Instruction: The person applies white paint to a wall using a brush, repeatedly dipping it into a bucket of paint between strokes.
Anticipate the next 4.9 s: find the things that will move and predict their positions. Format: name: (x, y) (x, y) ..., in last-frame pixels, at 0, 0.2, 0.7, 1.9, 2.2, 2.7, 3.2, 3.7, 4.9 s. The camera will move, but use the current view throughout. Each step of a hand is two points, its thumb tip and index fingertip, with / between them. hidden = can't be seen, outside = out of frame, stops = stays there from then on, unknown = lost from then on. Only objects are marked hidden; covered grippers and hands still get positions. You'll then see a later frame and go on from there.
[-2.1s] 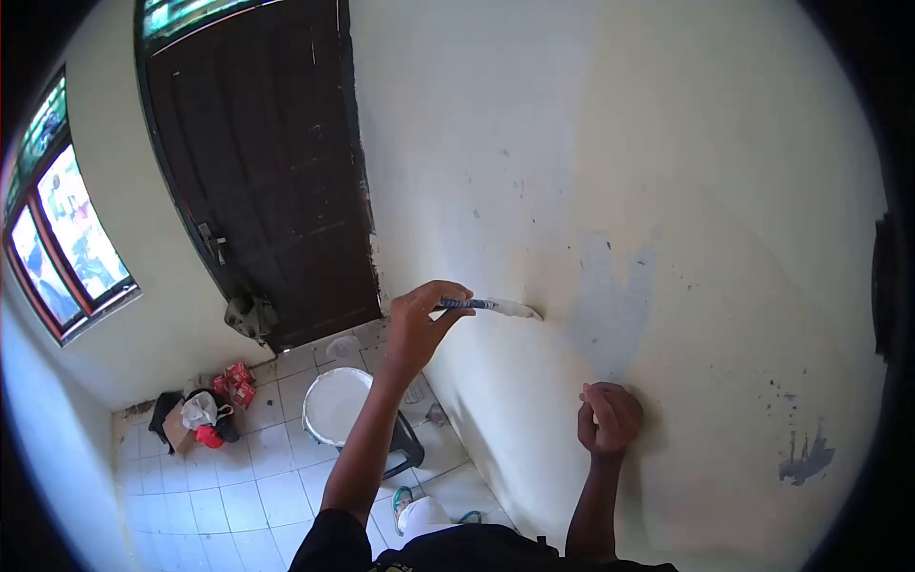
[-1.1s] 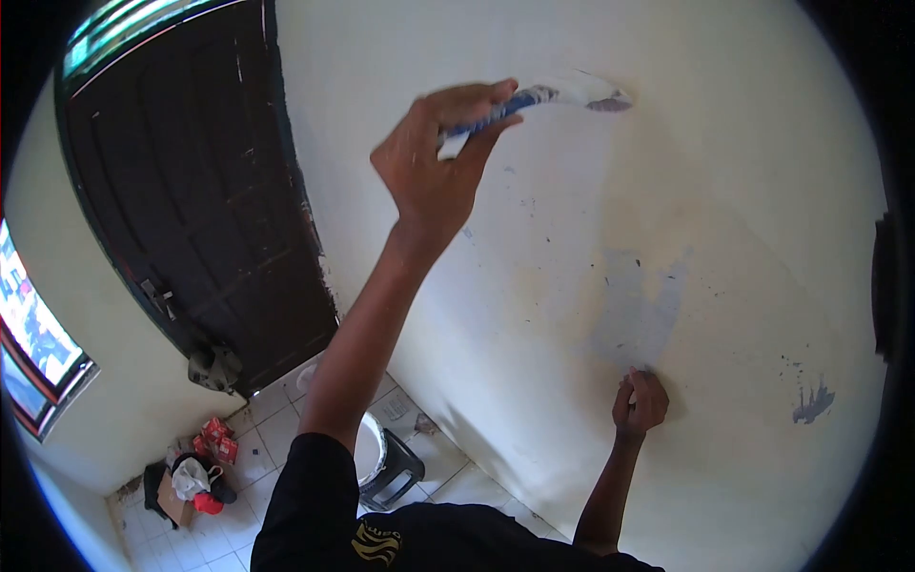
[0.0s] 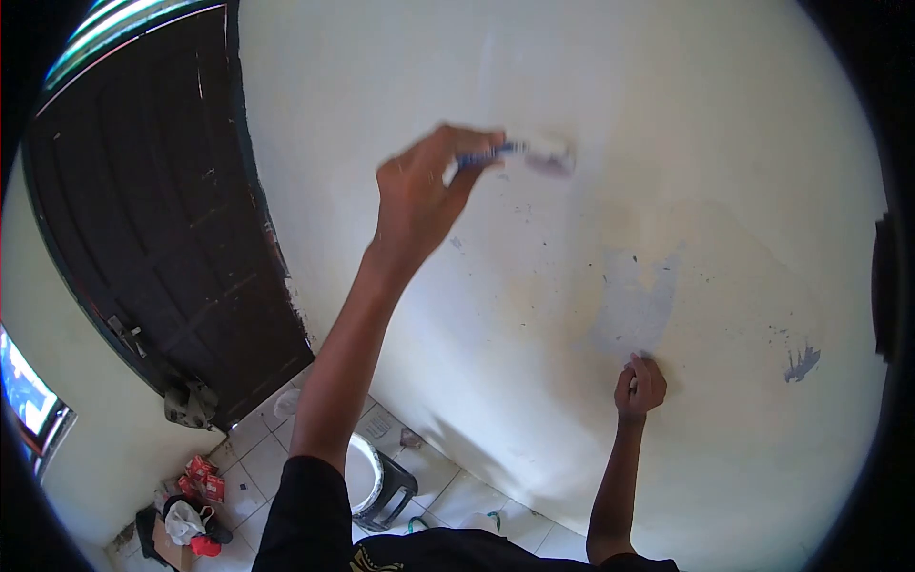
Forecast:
paintbrush with blue handle: (518, 149) (518, 59) (526, 277) (535, 310) (546, 219) (543, 267) (539, 205) (516, 323) (511, 251)
left hand: (495, 156)/(482, 145) (499, 91)/(482, 95) (497, 301)/(490, 296) (505, 332)/(500, 332) (527, 233)/(521, 215) (518, 304)/(514, 305) (519, 216)/(513, 205) (485, 364)/(489, 360) (478, 294)/(466, 309)

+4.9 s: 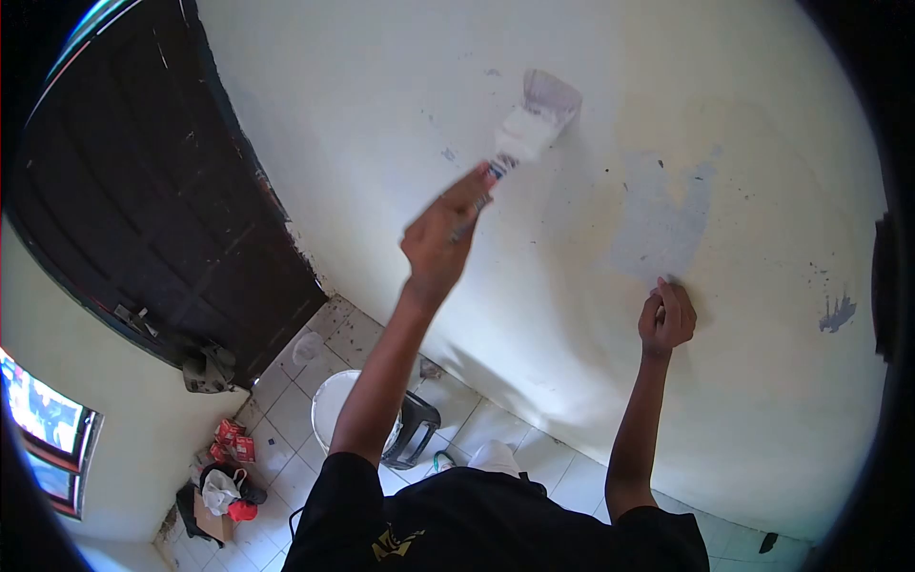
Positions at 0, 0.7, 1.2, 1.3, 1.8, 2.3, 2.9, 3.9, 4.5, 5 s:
paintbrush with blue handle: (510, 154) (486, 309) (483, 265) (483, 257) (453, 176) (484, 230) (470, 298) (493, 310) (456, 313) (446, 224)
left hand: (474, 209)/(460, 228) (458, 336)/(461, 332) (466, 265)/(460, 259) (466, 252)/(460, 246) (420, 192)/(409, 199) (461, 275)/(454, 287) (453, 335)/(452, 334) (485, 339)/(480, 345) (444, 328)/(440, 320) (436, 234)/(429, 227)

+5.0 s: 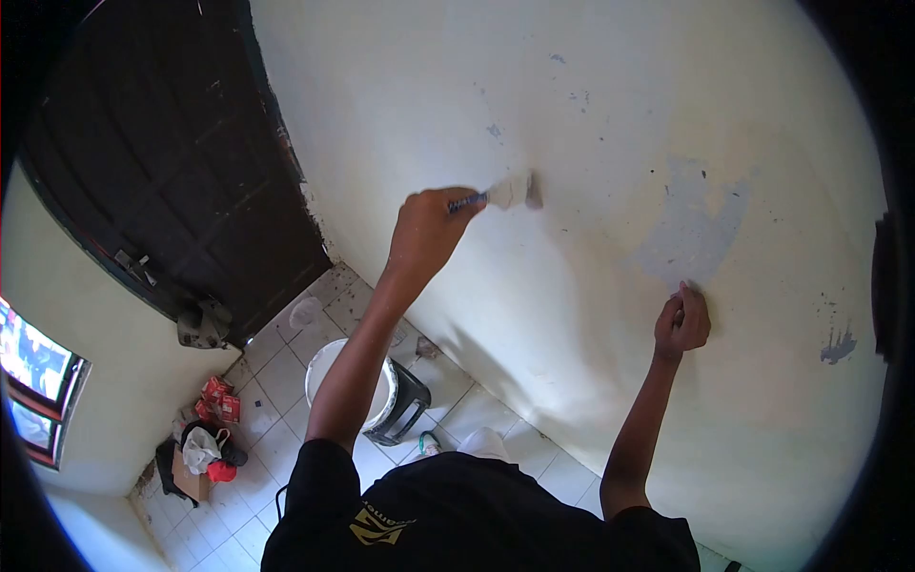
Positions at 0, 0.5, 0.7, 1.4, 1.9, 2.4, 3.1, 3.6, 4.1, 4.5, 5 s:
paintbrush with blue handle: (490, 197) (489, 191) (499, 258) (485, 217) (466, 185) (493, 261) (532, 208) (504, 299) (534, 162) (545, 238) (492, 314)
left hand: (480, 206)/(471, 198) (477, 224)/(471, 208) (484, 291)/(478, 269) (469, 238)/(462, 225) (457, 222)/(448, 210) (478, 274)/(473, 270) (506, 231)/(518, 240) (491, 311)/(498, 329) (505, 173)/(520, 207) (524, 262)/(520, 292) (483, 322)/(483, 342)

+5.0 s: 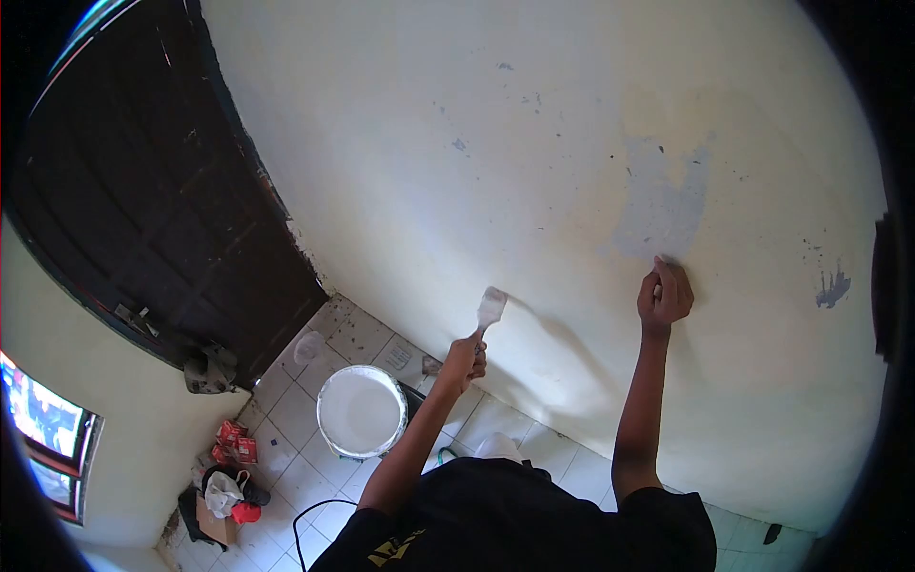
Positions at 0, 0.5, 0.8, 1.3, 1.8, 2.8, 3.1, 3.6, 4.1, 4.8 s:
paintbrush with blue handle: (485, 320) (454, 169) (484, 237) (473, 316) (482, 262) (450, 312) (450, 260) (455, 291) (462, 375) (367, 420)
left hand: (477, 329)/(480, 348) (435, 204)/(447, 235) (468, 258)/(471, 286) (464, 332)/(468, 355) (471, 270)/(473, 304) (446, 319)/(449, 343) (443, 265)/(443, 294) (454, 315)/(469, 335) (484, 430)/(484, 432) (342, 466)/(330, 454)
right hand: (662, 267)/(659, 258) (662, 266)/(658, 257) (661, 266)/(658, 258) (661, 261)/(655, 255) (661, 263)/(656, 255) (660, 263)/(654, 256) (659, 261)/(653, 254) (562, 307)/(559, 299) (468, 395)/(463, 396) (361, 408)/(369, 409)

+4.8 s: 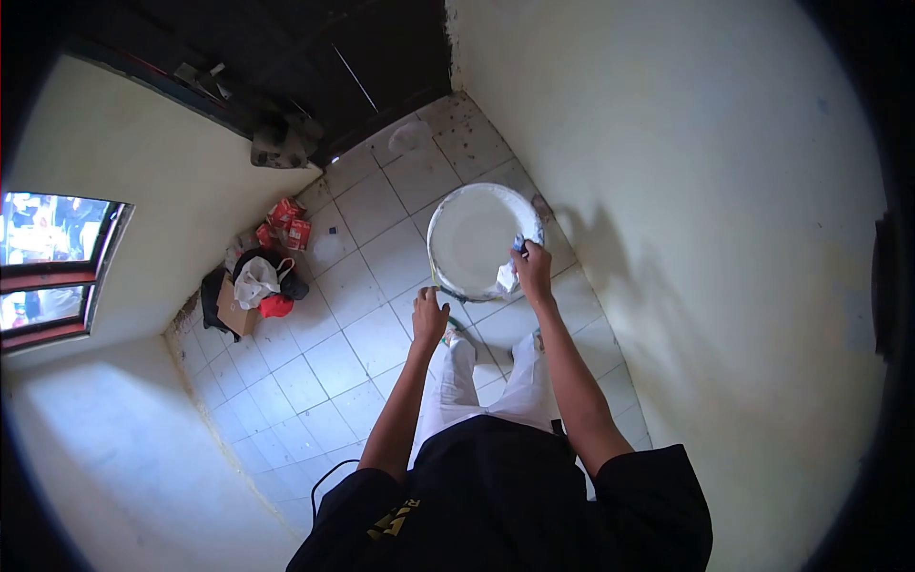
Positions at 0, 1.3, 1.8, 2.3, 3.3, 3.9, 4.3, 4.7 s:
paintbrush with blue handle: (512, 267) (493, 236) (554, 243) (676, 280) (782, 238) (722, 247) (757, 205) (737, 190)
left hand: (445, 307)/(436, 287) (452, 298)/(443, 280) (478, 276)/(476, 265) (594, 285)/(597, 286) (775, 240)/(768, 257) (714, 251)/(718, 263) (749, 204)/(750, 227) (726, 194)/(728, 216)
right hand: (510, 250)/(519, 255) (513, 233)/(513, 234) (576, 267)/(574, 266) (671, 312)/(664, 304) (764, 258)/(759, 245) (804, 314)/(796, 313) (821, 319)/(815, 320) (822, 320)/(815, 318)

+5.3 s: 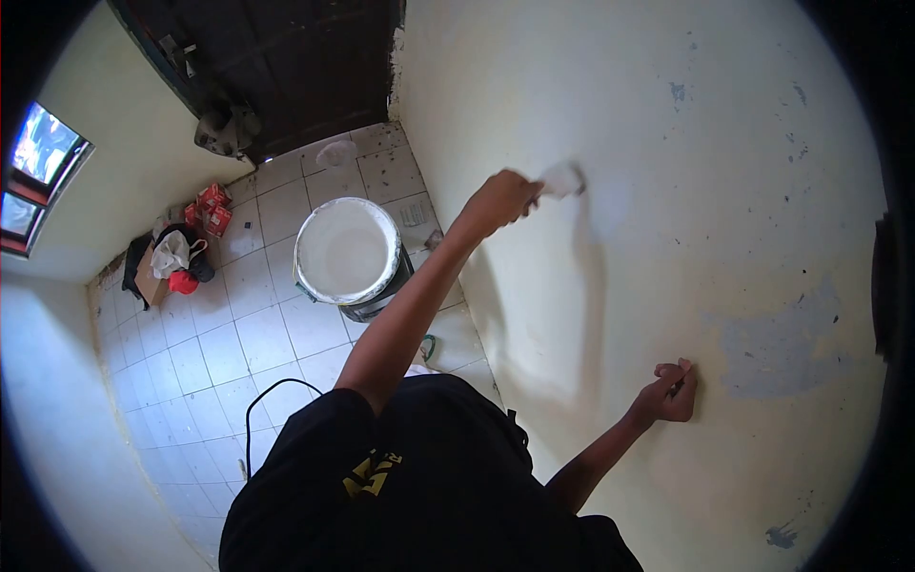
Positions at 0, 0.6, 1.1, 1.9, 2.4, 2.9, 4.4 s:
paintbrush with blue handle: (546, 187) (522, 198) (541, 141) (508, 159) (573, 143) (513, 194) (544, 241)
left hand: (541, 185)/(533, 207) (515, 200)/(513, 221) (535, 140)/(529, 163) (507, 161)/(491, 171) (558, 145)/(561, 171) (511, 192)/(501, 212) (538, 237)/(528, 260)
right hand: (688, 362)/(675, 361) (652, 331)/(650, 338) stops

